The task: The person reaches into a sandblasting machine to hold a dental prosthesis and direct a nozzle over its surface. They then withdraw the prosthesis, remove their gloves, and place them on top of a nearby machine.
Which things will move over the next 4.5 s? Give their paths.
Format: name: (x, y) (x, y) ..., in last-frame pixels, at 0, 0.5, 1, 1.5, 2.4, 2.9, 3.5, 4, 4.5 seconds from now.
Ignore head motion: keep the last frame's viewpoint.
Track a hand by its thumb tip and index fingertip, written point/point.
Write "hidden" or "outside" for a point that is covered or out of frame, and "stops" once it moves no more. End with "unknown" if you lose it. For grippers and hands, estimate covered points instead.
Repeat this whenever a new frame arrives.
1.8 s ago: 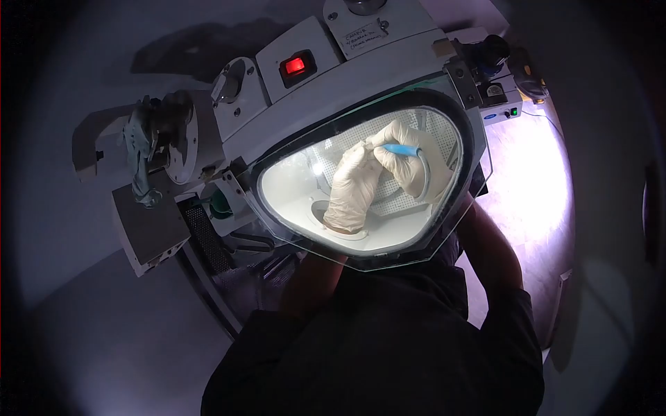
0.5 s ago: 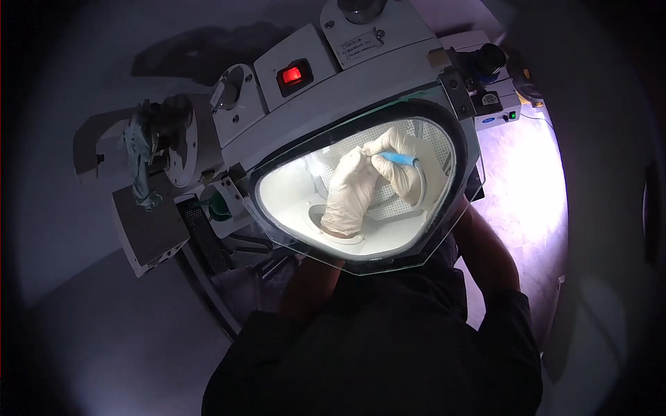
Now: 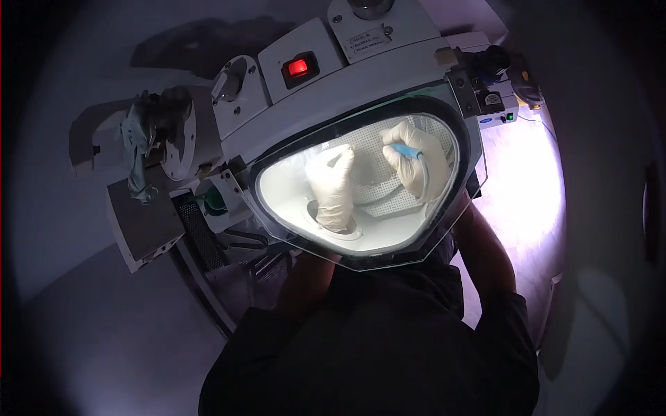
blue sandblasting nozzle: (406, 151) (406, 153) (409, 151) (413, 150) (404, 156) (404, 158) (404, 159) (405, 154) (396, 168)
left hand: (349, 155)/(344, 147) (352, 182)/(352, 173) (290, 214)/(291, 212) (286, 193)/(285, 189) (504, 60)/(465, 35) (511, 74)/(510, 62) (476, 84)/(476, 63) (325, 232)/(320, 219) (315, 170)/(345, 148)
right hand: (388, 150)/(387, 144) (389, 151)/(390, 143) (393, 156)/(392, 148) (391, 151)/(390, 145) (389, 155)/(392, 153) (396, 159)/(399, 155) (396, 162)/(399, 158) (388, 156)/(391, 153) (385, 162)/(381, 156)

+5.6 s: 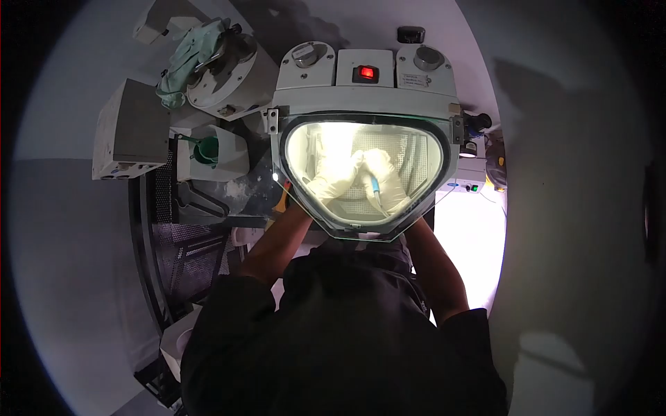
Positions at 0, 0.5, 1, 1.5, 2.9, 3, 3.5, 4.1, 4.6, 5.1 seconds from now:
blue sandblasting nozzle: (375, 184) (371, 187) (371, 188) (368, 191) (398, 171) (398, 174) (398, 163) (391, 158) stops
left hand: (357, 160)/(347, 136) (359, 158)/(349, 138) (366, 145)/(352, 131) (366, 139)/(356, 130) (359, 180)/(356, 178) (361, 176)/(359, 173) (364, 168)/(362, 164) stops
right hand: (361, 172)/(360, 166) (353, 181)/(356, 177) (349, 177)/(351, 171) (351, 179)/(351, 171) (383, 161)/(386, 159) (380, 164)/(381, 160) (376, 157)/(379, 155) (370, 155)/(377, 162) stops

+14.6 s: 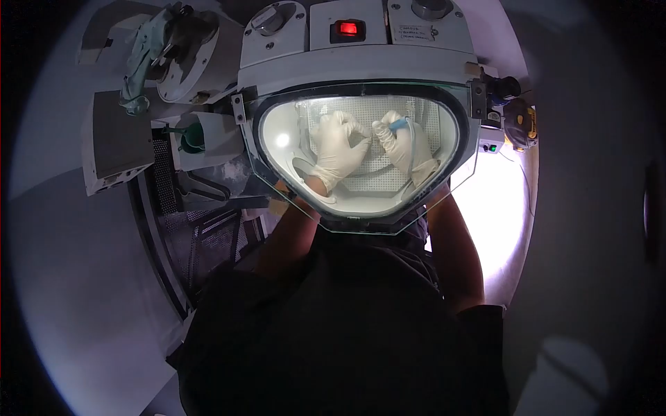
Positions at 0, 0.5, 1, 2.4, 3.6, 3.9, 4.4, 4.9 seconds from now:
blue sandblasting nozzle: (398, 125) (398, 124) (398, 125) (397, 126) (399, 127) (401, 126) (412, 121) (408, 121)

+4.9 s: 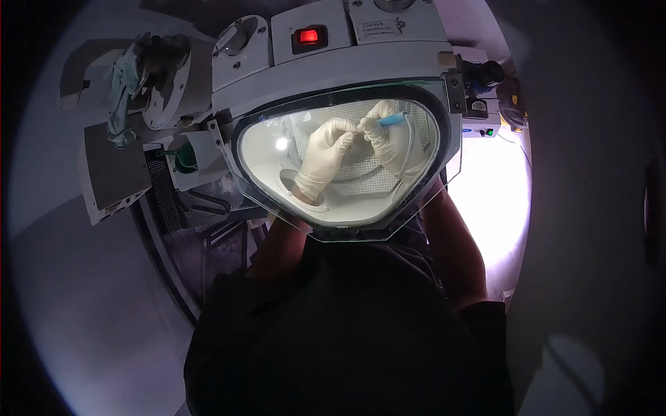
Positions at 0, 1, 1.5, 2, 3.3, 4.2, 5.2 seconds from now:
right hand: (360, 121)/(369, 129) (353, 125)/(369, 131) (356, 123)/(370, 131) (355, 122)/(368, 129) (358, 125)/(370, 132) (363, 122)/(370, 129) (374, 112)/(369, 121)

